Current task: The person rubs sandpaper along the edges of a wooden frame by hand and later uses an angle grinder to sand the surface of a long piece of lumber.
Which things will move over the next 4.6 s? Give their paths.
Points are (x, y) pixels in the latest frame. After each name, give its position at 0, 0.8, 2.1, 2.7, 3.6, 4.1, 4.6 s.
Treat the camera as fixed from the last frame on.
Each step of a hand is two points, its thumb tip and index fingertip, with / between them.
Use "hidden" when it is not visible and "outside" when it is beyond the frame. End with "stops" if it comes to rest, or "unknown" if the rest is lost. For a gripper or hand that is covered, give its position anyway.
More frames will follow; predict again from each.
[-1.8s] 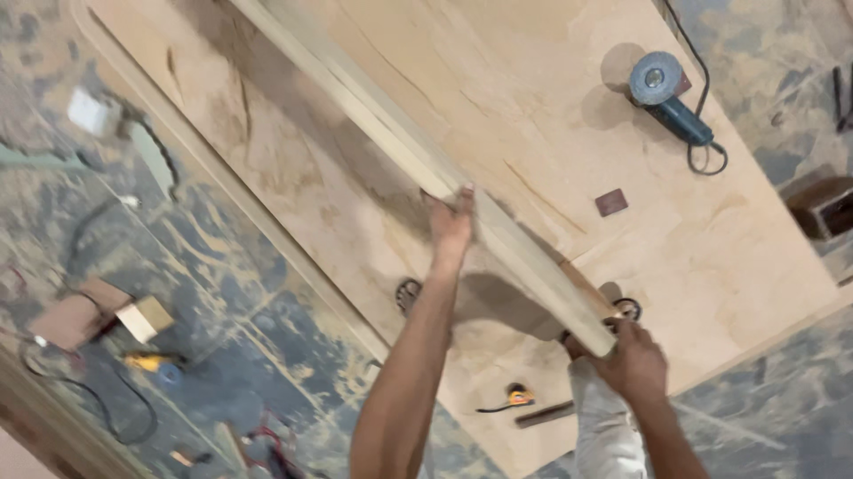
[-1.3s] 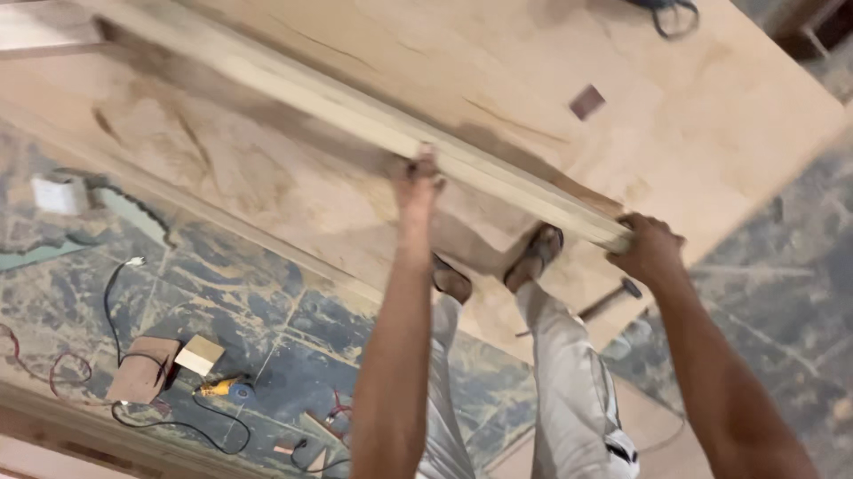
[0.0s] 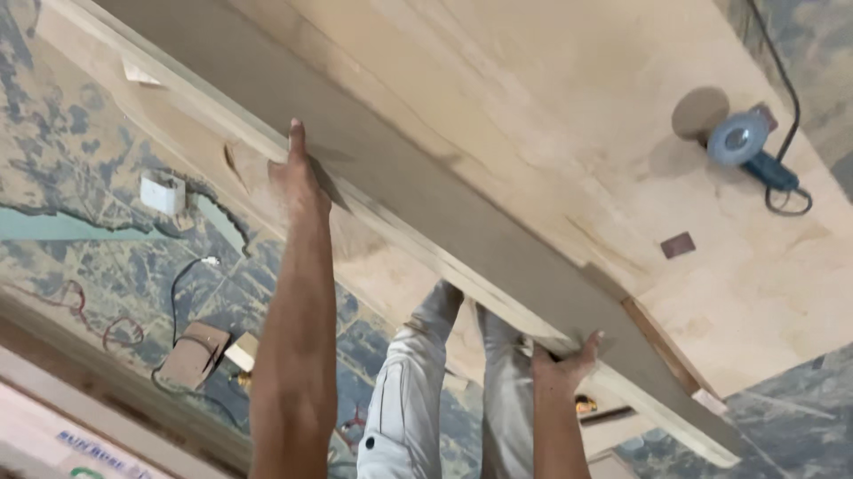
long wooden frame panel: (353, 180) (291, 132) (341, 124) (338, 89) (401, 20) outside outside
blue angle grinder with orange disc: (753, 154) (753, 154) (753, 154) (753, 154) (753, 154) (746, 161) outside
left hand: (298, 130)/(287, 144) (233, 108)/(230, 106) (177, 296)/(192, 282) (217, 270)/(226, 258) outside unknown
right hand: (606, 337)/(588, 320) (574, 336)/(577, 319) (526, 5)/outside outside (751, 165)/(764, 155) (751, 180)/(771, 146) outside

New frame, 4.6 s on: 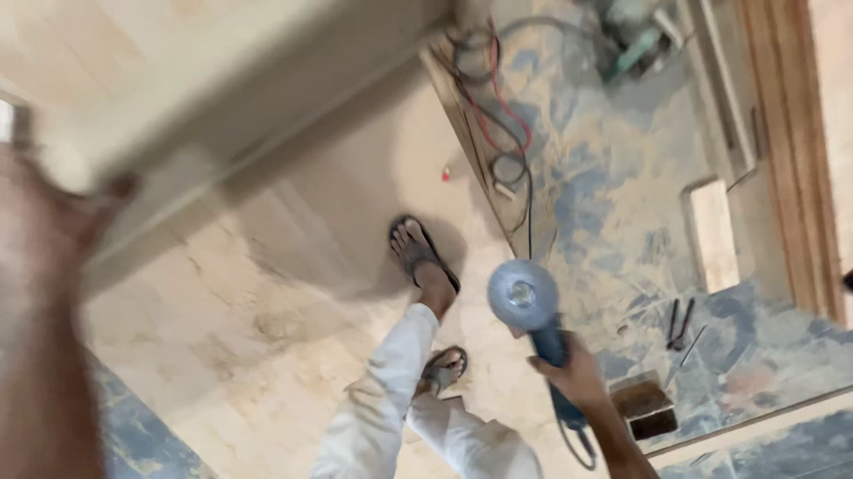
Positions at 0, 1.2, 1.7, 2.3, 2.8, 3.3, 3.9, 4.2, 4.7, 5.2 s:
long wooden frame panel: (173, 133) (120, 151) (121, 144) (80, 151) (97, 145) (102, 137) (113, 129) (124, 120) (111, 132) (121, 128)
blue angle grinder with orange disc: (540, 330) (651, 0) outside outside outside outside outside outside outside outside
left hand: (141, 176)/(76, 142) (306, 81)/(242, 11) (308, 72)/(245, 16) (301, 73)/(236, 9) (302, 72)/(239, 12) (302, 74)/(242, 17) (304, 74)/(243, 17) stops
right hand: (537, 359)/(555, 341) outside (515, 44)/outside (485, 27)/outside (468, 41)/outside (525, 34)/outside (451, 63)/outside outside outside (547, 17)/outside

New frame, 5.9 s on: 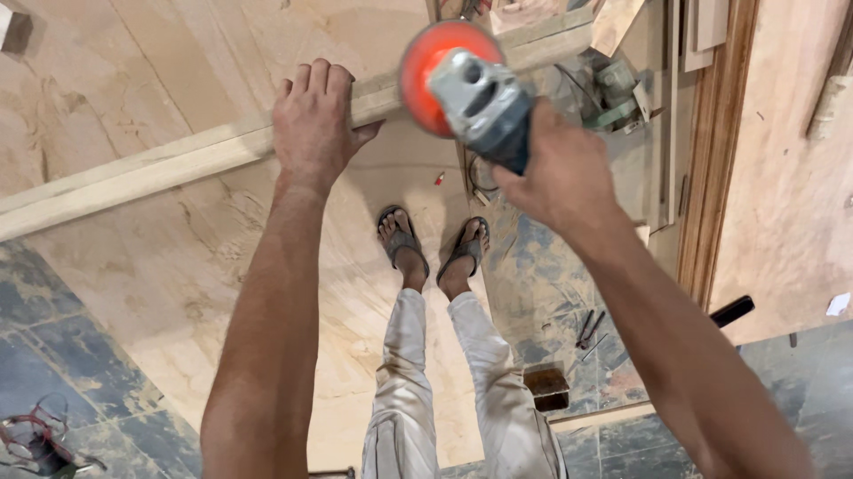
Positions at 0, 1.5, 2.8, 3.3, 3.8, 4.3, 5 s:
long wooden frame panel: (227, 149) (234, 146) (273, 146) (303, 135) (289, 149) (296, 140) (312, 133)
blue angle grinder with orange disc: (486, 113) (596, 84) (578, 85) (666, 87) (611, 69) (682, 77) (670, 79)
left hand: (375, 127)/(342, 85) (374, 124)/(344, 84) (462, 110)/(434, 54) (465, 107)/(428, 61) (466, 107)/(435, 62) (464, 103)/(430, 60) (468, 99)/(433, 55)
right hand: (502, 168)/(543, 120) (581, 143)/(634, 98) (580, 140)/(633, 85) (644, 114)/(664, 84) (616, 123)/(661, 73) (654, 100)/(683, 57) (650, 93)/(658, 68)

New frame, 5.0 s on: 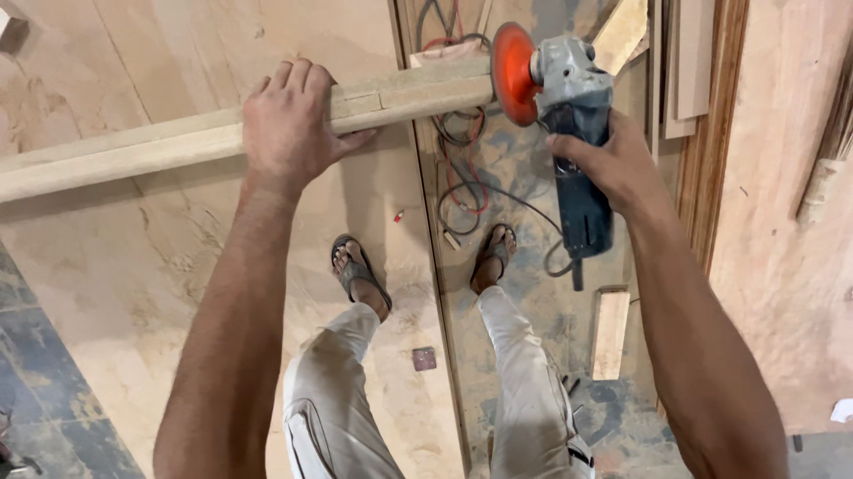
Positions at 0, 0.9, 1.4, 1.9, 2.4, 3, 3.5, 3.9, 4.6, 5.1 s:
long wooden frame panel: (167, 146) (174, 137) (190, 134) (173, 140) (232, 119) (239, 118) (263, 111) (274, 114) (281, 109) (281, 118)
blue angle grinder with orange disc: (576, 133) (569, 116) (601, 110) (557, 105) (564, 107) (554, 85) (558, 110) (563, 106) (558, 106) (582, 114)
left hand: (366, 131)/(319, 82) (366, 131)/(318, 85) (398, 39)/(394, 56) (398, 42)/(393, 63) (398, 38)/(397, 59) (399, 42)/(401, 65) (399, 40)/(401, 64) (400, 43)/(404, 67) stops
right hand: (551, 145)/(568, 120) (551, 138)/(562, 114) (576, 133)/(589, 108) (543, 131)/(560, 88) (548, 124)/(553, 102) (551, 127)/(568, 71) (548, 129)/(553, 106) (550, 123)/(553, 102) (546, 129)/(551, 104) (565, 126)/(565, 117)

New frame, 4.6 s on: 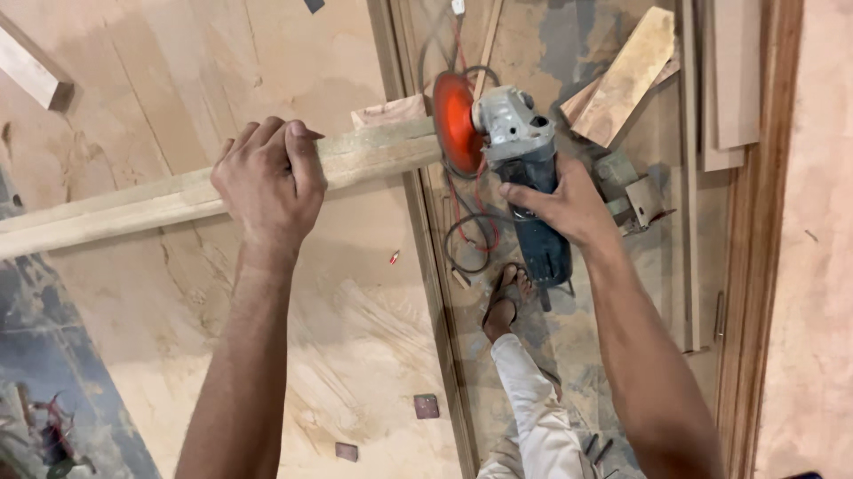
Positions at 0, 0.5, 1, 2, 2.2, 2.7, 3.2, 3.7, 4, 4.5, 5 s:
long wooden frame panel: (147, 205) (152, 212) (128, 255) (223, 266) (232, 252) (248, 243) (226, 266) (234, 252) (228, 261) (227, 274) (235, 255)
blue angle grinder with orange disc: (524, 166) (554, 174) (585, 197) (521, 173) (522, 162) (520, 185) (518, 167) (518, 187) (533, 172) (515, 174) (525, 173)
left hand: (295, 123)/(317, 143) (299, 127)/(317, 148) (325, 126)/(330, 151) (313, 103)/(309, 119) (307, 102)/(306, 120) (300, 98)/(307, 124) (313, 108)/(311, 125) (316, 99)/(315, 121) (307, 106)/(308, 127) (296, 119)/(283, 102) (291, 111)/(280, 103)
right hand: (507, 194)/(519, 163) (533, 189)/(537, 177) (564, 213)/(572, 189) (499, 194)/(507, 161) (505, 187)/(511, 159) (507, 190)/(504, 177) (500, 193)/(507, 161) (502, 197)/(501, 181) (518, 186)/(521, 164) (495, 204)/(504, 156) (510, 197)/(518, 167)

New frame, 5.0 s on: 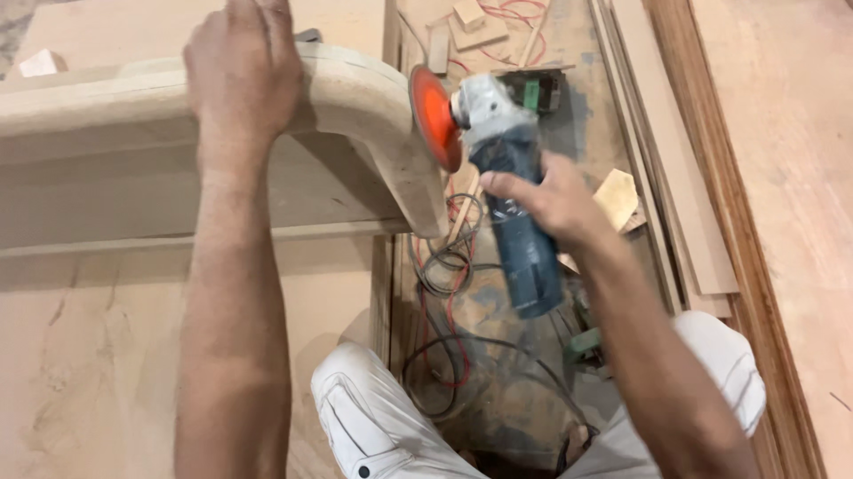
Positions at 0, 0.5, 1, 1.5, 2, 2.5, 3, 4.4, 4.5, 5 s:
long wooden frame panel: (127, 157) (145, 156) (84, 165) (71, 173) (84, 182) (34, 188) (13, 192) (24, 176) (7, 180) outside
blue angle grinder with orange disc: (504, 173) (505, 195) (502, 165) (489, 228) (492, 191) (486, 232) (504, 170) (506, 151) (505, 143) (488, 215)
left hand: outside/(263, 14) outside/(277, 2) outside/(289, 32) (312, 13)/(309, 34) (332, 31)/(325, 44) (332, 30)/(322, 44) (331, 37)/(326, 43) (328, 64)/outside (330, 66)/outside (332, 69)/outside
right hand: (485, 188)/(496, 179) (491, 194)/(491, 195) (481, 176)/(490, 170) (477, 222)/(472, 226) (477, 198)/(480, 196) (475, 229)/(473, 226) (488, 179)/(488, 179) (489, 156)/(489, 153) (485, 152)/(485, 148) (474, 214)/(473, 213)

